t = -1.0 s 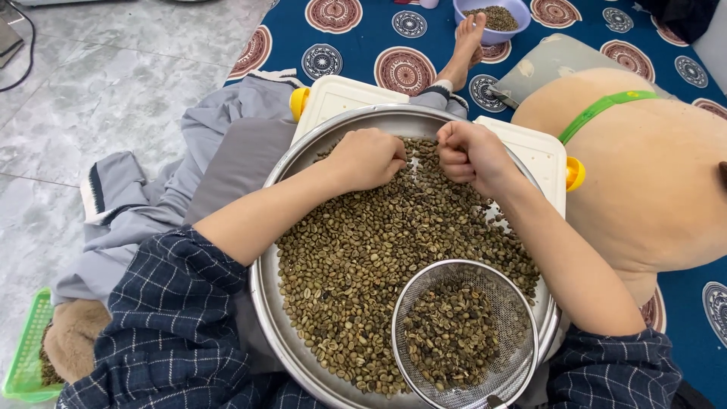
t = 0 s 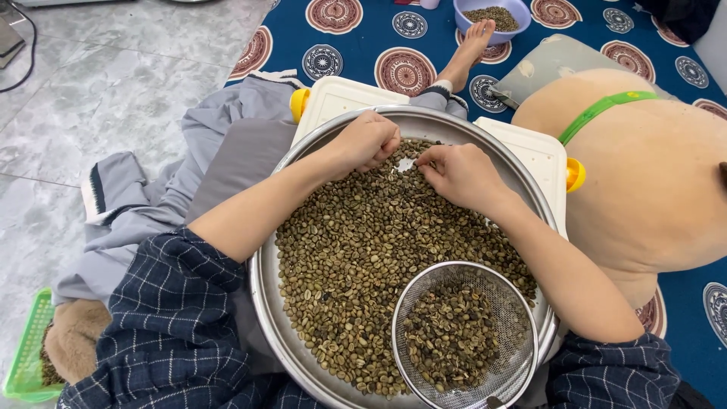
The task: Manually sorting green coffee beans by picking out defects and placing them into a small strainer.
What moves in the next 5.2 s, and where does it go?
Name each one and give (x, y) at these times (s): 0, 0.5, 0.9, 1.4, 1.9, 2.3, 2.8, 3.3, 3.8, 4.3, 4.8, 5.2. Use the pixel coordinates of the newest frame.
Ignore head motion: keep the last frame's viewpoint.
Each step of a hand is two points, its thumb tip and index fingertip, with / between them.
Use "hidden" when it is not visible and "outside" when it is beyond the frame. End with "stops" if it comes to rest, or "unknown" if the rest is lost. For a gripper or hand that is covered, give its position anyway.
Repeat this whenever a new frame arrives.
left hand: (391, 141)/(386, 151) (382, 154)/(384, 157) (388, 157)/(381, 159) (384, 154)/(385, 155) (389, 154)/(380, 159) (381, 136)/(383, 136) (387, 169)/(390, 169) (389, 168)/(385, 173) (390, 162)/(388, 164) (416, 163)/(391, 176) (417, 161)/(388, 176) (407, 143)/(388, 158)
right hand: (427, 170)/(422, 163) (412, 163)/(407, 160) (411, 167)/(405, 164) (415, 167)/(409, 160) (406, 166)/(406, 160) (460, 115)/(469, 124) (412, 173)/(407, 170) (407, 177)/(409, 171) (410, 167)/(414, 162) (473, 108)/(465, 127) (443, 115)/(425, 128) (425, 155)/(421, 161)

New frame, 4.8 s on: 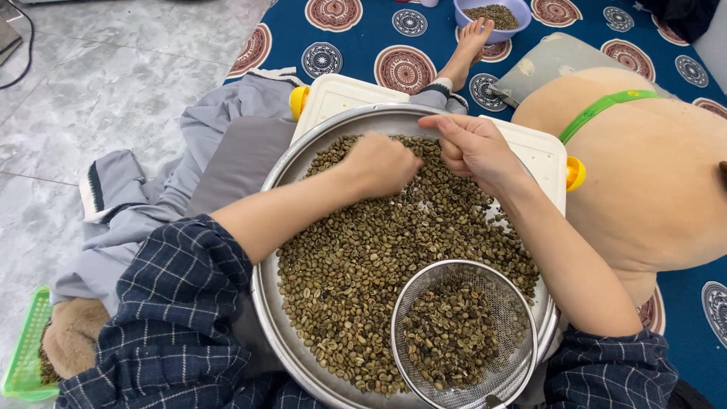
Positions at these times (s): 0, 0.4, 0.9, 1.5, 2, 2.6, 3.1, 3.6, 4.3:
left hand: (417, 160)/(388, 175) (407, 142)/(389, 157) (400, 164)/(395, 165) (403, 165)/(401, 163) (400, 162)/(401, 157) (382, 125)/(385, 130) (413, 128)/(397, 161) (403, 164)/(403, 164) (396, 155)/(397, 153)
right hand: (444, 114)/(426, 127) (425, 154)/(422, 160) (427, 173)/(420, 170) (422, 177)/(423, 168) (442, 138)/(433, 144) (417, 161)/(422, 164) (422, 159)/(421, 157) (469, 125)/(461, 126) (424, 151)/(418, 146)

